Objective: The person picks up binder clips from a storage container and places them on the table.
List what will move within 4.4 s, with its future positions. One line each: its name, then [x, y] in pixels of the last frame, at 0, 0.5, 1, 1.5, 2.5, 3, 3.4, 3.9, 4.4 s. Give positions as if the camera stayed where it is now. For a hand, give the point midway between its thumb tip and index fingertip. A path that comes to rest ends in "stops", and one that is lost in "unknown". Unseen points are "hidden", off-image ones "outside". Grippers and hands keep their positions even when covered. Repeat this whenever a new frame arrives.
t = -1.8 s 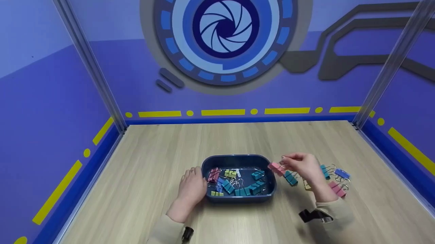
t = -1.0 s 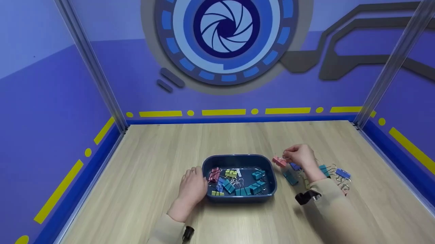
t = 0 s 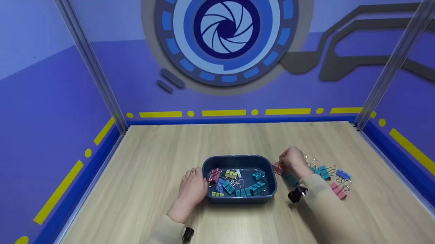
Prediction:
teal binder clip: [243, 192] [243, 192] [243, 192] [243, 192] [243, 192] [243, 192] [244, 192] [246, 183] [261, 178]
right hand: [282, 163] [282, 163] [287, 157] [279, 149] [247, 175] [242, 183] [243, 181] [248, 173] [264, 166]

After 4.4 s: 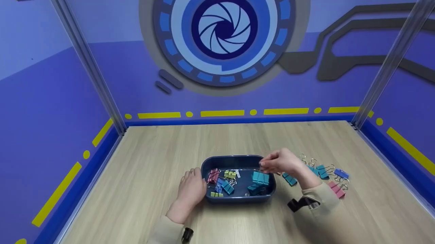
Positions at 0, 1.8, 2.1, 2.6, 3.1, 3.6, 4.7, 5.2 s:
teal binder clip: [260, 178] hidden [358, 188] stops

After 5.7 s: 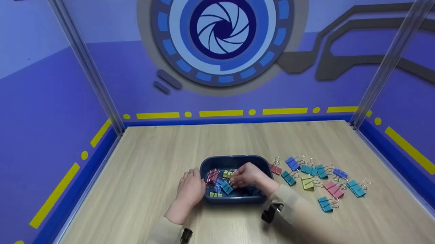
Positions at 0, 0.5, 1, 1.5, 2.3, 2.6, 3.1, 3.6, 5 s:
teal binder clip: [226, 187] [227, 186] [234, 178] [246, 171] [281, 176] [290, 186] [294, 195] [295, 195] hidden
right hand: [233, 183] [234, 180] [243, 172] [256, 166] [289, 171] [295, 179] [300, 187] [300, 188] [244, 176]

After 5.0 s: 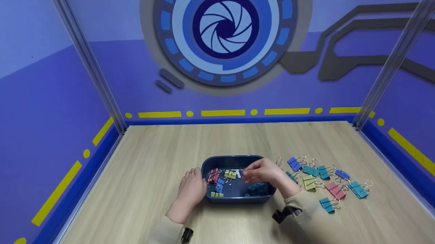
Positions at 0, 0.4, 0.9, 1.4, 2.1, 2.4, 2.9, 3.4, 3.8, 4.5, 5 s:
yellow binder clip: [217, 195] [217, 195] [217, 195] [217, 194] [221, 189] [228, 184] [247, 177] [281, 172] [313, 177] [354, 206] [351, 206]
right hand: [246, 176] [228, 182] [220, 188] [222, 186] [227, 180] [234, 176] [254, 169] [289, 166] [321, 171] [361, 198] [359, 200]

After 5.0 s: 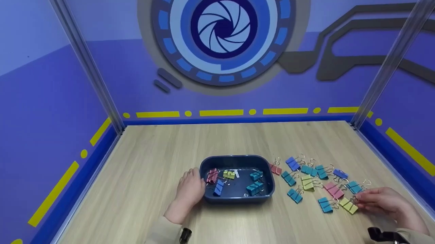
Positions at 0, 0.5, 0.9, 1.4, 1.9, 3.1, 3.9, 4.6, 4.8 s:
pink binder clip: [212, 176] [212, 176] [212, 176] [212, 176] [212, 176] [212, 176] [210, 176] [212, 168] [216, 165]
right hand: [357, 200] [362, 192] [338, 174] [303, 164] [268, 165] [224, 170] [219, 174] [225, 165] [229, 162]

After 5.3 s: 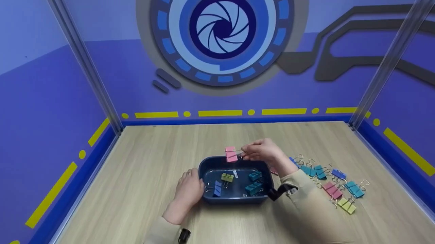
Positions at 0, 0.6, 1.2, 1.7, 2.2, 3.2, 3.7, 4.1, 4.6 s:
pink binder clip: [231, 154] [255, 140] [268, 147] [267, 152] stops
right hand: [245, 151] [268, 139] [279, 145] [277, 150] [280, 141] [237, 176] [230, 182] [232, 182] [233, 177]

